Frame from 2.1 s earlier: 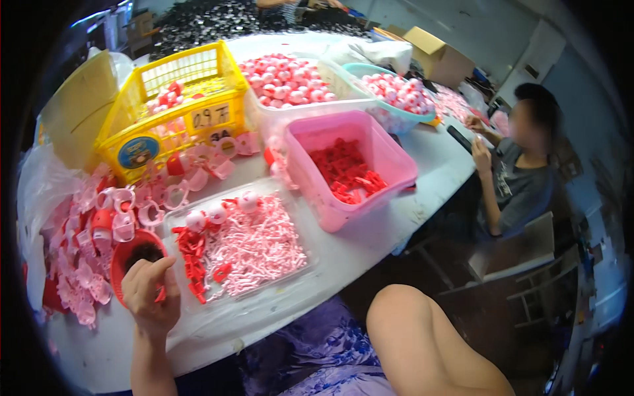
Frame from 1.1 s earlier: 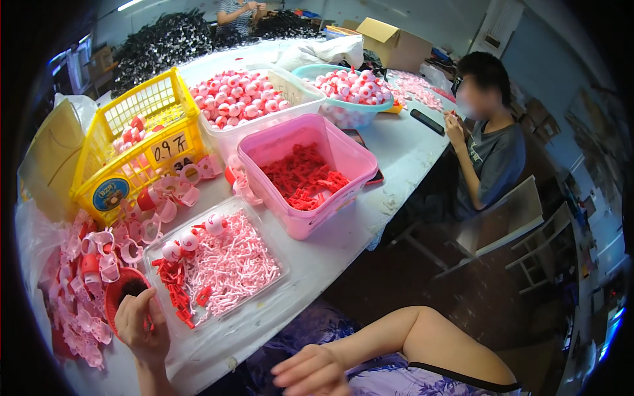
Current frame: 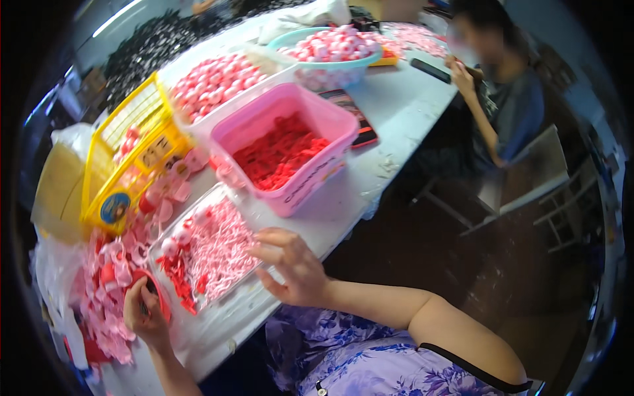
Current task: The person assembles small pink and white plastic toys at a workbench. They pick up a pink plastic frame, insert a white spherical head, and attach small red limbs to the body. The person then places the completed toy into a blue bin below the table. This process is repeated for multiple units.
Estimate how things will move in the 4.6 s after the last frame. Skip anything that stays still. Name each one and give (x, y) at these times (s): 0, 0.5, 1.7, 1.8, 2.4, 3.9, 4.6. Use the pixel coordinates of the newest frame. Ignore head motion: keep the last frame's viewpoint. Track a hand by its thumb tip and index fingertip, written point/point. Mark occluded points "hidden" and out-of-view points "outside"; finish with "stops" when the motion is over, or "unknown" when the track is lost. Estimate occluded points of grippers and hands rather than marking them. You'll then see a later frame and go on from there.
pink and red pig-shaped toy frame: (224, 169) (224, 169) (230, 172) (231, 172) (165, 204) (268, 302) (265, 309)
small red plastic connector: hidden hidden hidden hidden hidden (203, 283) (194, 271)
left hand: (145, 287)/(146, 279) (150, 237)/(147, 230) (223, 177)/(228, 169) (224, 179)/(229, 171) (181, 228)/(172, 220) (193, 277)/(191, 275) (188, 282)/(184, 271)
right hand: (263, 268)/(253, 246) (263, 267)/(248, 245) (258, 269)/(244, 250) (258, 269)/(244, 250) (259, 262)/(246, 243) (286, 304)/(264, 286) (284, 304)/(258, 296)

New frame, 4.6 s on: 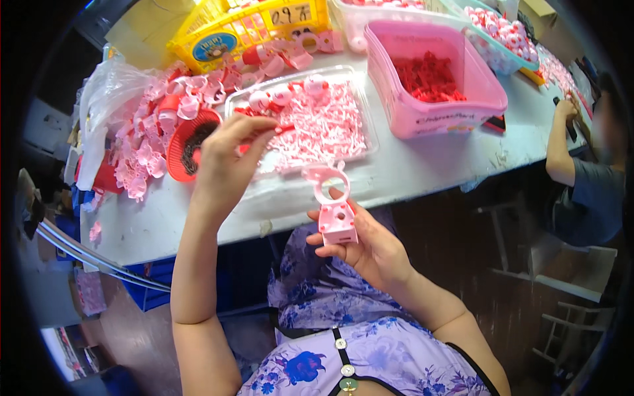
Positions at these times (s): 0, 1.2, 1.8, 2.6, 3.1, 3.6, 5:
pink and red pig-shaped toy frame: (335, 208) (340, 215) (357, 204) (338, 206) (314, 219) (318, 218) (308, 222)
small red plastic connector: (283, 130) hidden (359, 213) (340, 215) (317, 228) (321, 228) (312, 232)
white ball head with red stem: (315, 86) (315, 86) (315, 86) (215, 181) (215, 251) (220, 258) (216, 259)
left hand: (270, 137)/(272, 125) (331, 240)/(349, 227) (297, 95)/(307, 76) (224, 189)/(206, 169) (230, 253)/(208, 242) (229, 258)/(212, 251) (214, 258)/(210, 252)
right hand: (360, 213)/(330, 192) (365, 216)/(333, 202) (386, 201)/(346, 195) (365, 205)/(330, 196) (340, 215)/(306, 206) (346, 213)/(311, 206) (334, 217)/(301, 210)

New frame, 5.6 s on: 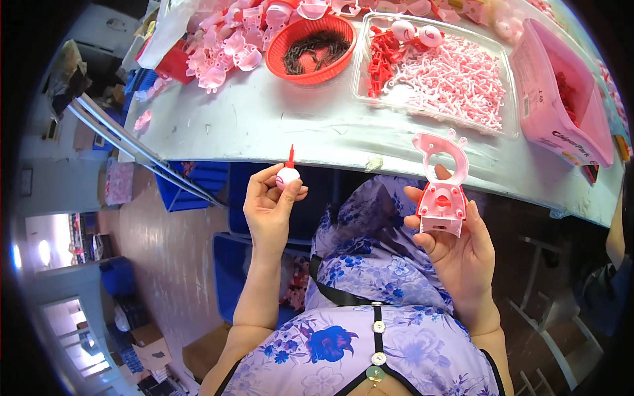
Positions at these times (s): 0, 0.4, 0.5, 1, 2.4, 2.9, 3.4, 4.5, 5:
pink and red pig-shaped toy frame: (443, 188) (419, 179) (417, 185) (445, 188) (420, 198) (411, 206) (411, 212) (408, 209) (415, 209)
small red plastic connector: (442, 199) (419, 191) (418, 198) (444, 198) (421, 208) (412, 217) (407, 221) (408, 220) (414, 221)
white ball head with red stem: (288, 178) (291, 176) (289, 173) (285, 180) (337, 171) (393, 191) (406, 191) (406, 186) (416, 187)
left hand: (295, 182)/(283, 165) (292, 178)/(286, 164) (287, 175)/(287, 162) (293, 182)/(282, 162) (349, 191)/(320, 146) (385, 214)/(395, 168) (396, 211)/(413, 169) (391, 209)/(399, 175) (397, 202)/(405, 173)
right hand: (475, 201)/(437, 170) (455, 186)/(410, 160) (455, 191)/(409, 164) (477, 198)/(438, 168) (446, 206)/(414, 181) (438, 213)/(400, 186) (437, 214)/(397, 188) (438, 218)/(405, 202) (449, 218)/(408, 203)

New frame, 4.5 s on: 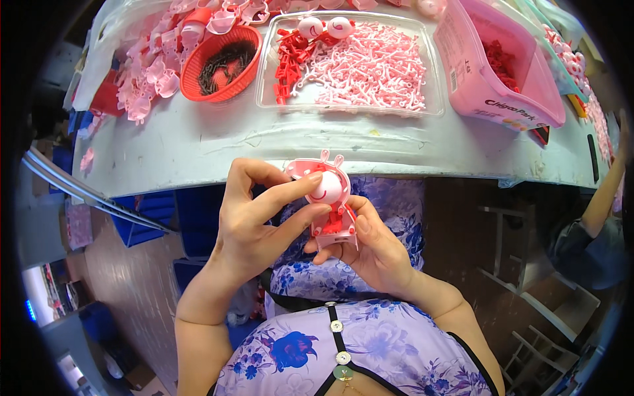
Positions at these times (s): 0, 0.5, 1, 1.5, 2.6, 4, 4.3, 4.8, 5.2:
pink and red pig-shaped toy frame: (333, 209) (338, 208) (359, 183) (378, 172) hidden (376, 167) (392, 162) (403, 163) (388, 163)
small red plastic connector: (335, 221) (339, 221) (359, 197) hidden hidden (377, 180) (392, 177) (402, 176) (387, 175)
white ball head with red stem: (324, 187) (335, 186) (354, 158) (374, 151) hidden (377, 143) (393, 137) (405, 140) (389, 139)
small pale pink toy arm: hidden hidden hidden hidden (363, 103) (356, 165) (366, 157) (377, 157) (361, 159)
left hand: (315, 212)/(313, 178) (319, 204)/(320, 174) (344, 207)/(350, 188) (365, 196)/(373, 185) (343, 105)/(354, 90) (349, 169)/(347, 161) (342, 132)/(346, 134) (333, 101)/(328, 94) (321, 72)/(325, 66)
right hand: (364, 214)/(331, 202) (375, 212)/(332, 204) (388, 186)/(347, 173) (409, 183)/(366, 170) unknown

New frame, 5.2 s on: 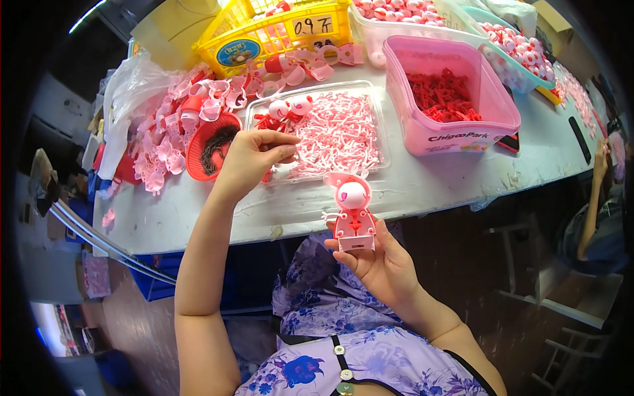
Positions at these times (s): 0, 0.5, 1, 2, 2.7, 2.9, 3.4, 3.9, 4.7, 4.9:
pink and red pig-shaped toy frame: (354, 215) (344, 215) (340, 212) (339, 209) (342, 210) (337, 210) (336, 213) (346, 205) (358, 196) (360, 194)
small red plastic connector: (355, 225) (344, 222) hidden hidden hidden hidden hidden hidden (357, 206) (360, 204)
white ball head with red stem: (352, 195) (342, 190) (337, 186) (338, 188) (339, 188) (338, 189) (333, 191) (351, 187) (363, 174) (366, 172)
small pale pink toy arm: (331, 216) hidden hidden hidden hidden hidden hidden hidden (336, 191) (338, 190)
small pale pink toy arm: (299, 145) (362, 205) (359, 207) (360, 210) (361, 211) (359, 213) (357, 215) (366, 214) (382, 202) (384, 198)
left hand: (291, 148)/(295, 141) (341, 212)/(345, 199) (342, 213)/(345, 201) (345, 216)/(345, 206) (345, 217)/(341, 206) (344, 219)/(340, 208) (338, 221)/(336, 210) (345, 216)/(346, 203) (303, 114)/(307, 92) (289, 115)/(291, 96)
right hand: (385, 216)/(346, 211) (369, 216)/(340, 206) (362, 215)/(337, 203) (363, 216)/(339, 205) (365, 217)/(340, 208) (363, 218)/(342, 208) (362, 218)/(338, 212) (366, 222)/(343, 201) (384, 205)/(350, 194) (387, 204)/(355, 191)

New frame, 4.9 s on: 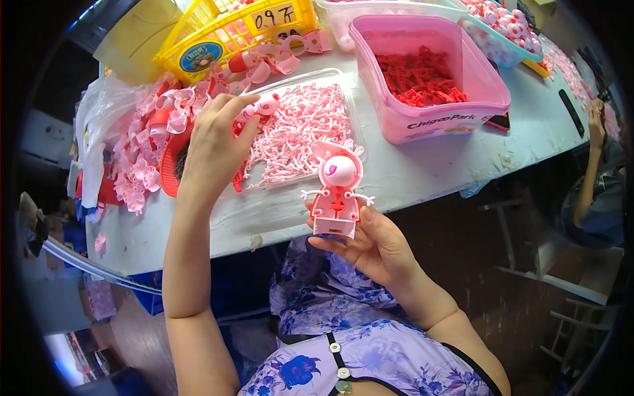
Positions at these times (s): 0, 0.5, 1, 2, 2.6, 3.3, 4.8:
pink and red pig-shaped toy frame: (336, 195) (332, 196) (328, 199) (324, 203) (317, 208) (330, 203) (328, 205)
small red plastic connector: (337, 206) (333, 207) (329, 210) (325, 214) (327, 214) stops
white ball head with red stem: (340, 170) (333, 173) (330, 177) (326, 180) (315, 184) (333, 179) (325, 179)
small pale pink toy arm: (312, 193) (308, 196) (305, 200) (301, 203) (304, 202) (307, 201) hidden
small pale pink toy arm: (363, 197) (359, 198) (355, 202) (350, 205) (342, 209) (357, 204) (354, 205)
small dark metal spring: hidden hidden hidden (191, 139) (313, 220) hidden hidden
red and pink toy shell half: (158, 122) (158, 122) (158, 122) (158, 122) (158, 122) hidden (179, 198)
left hand: (254, 118)/(253, 97) (188, 159)/(186, 156) (198, 156)/(197, 154) (187, 147)/(189, 136) (300, 226)/(310, 208) (186, 142)/(180, 120) (177, 215)/(164, 197)
right hand: (366, 204)/(331, 191) (362, 202)/(323, 196) (358, 207)/(320, 198) (349, 214)/(319, 202) (343, 214)/(308, 206) (356, 213)/(323, 200) (356, 217)/(324, 201)

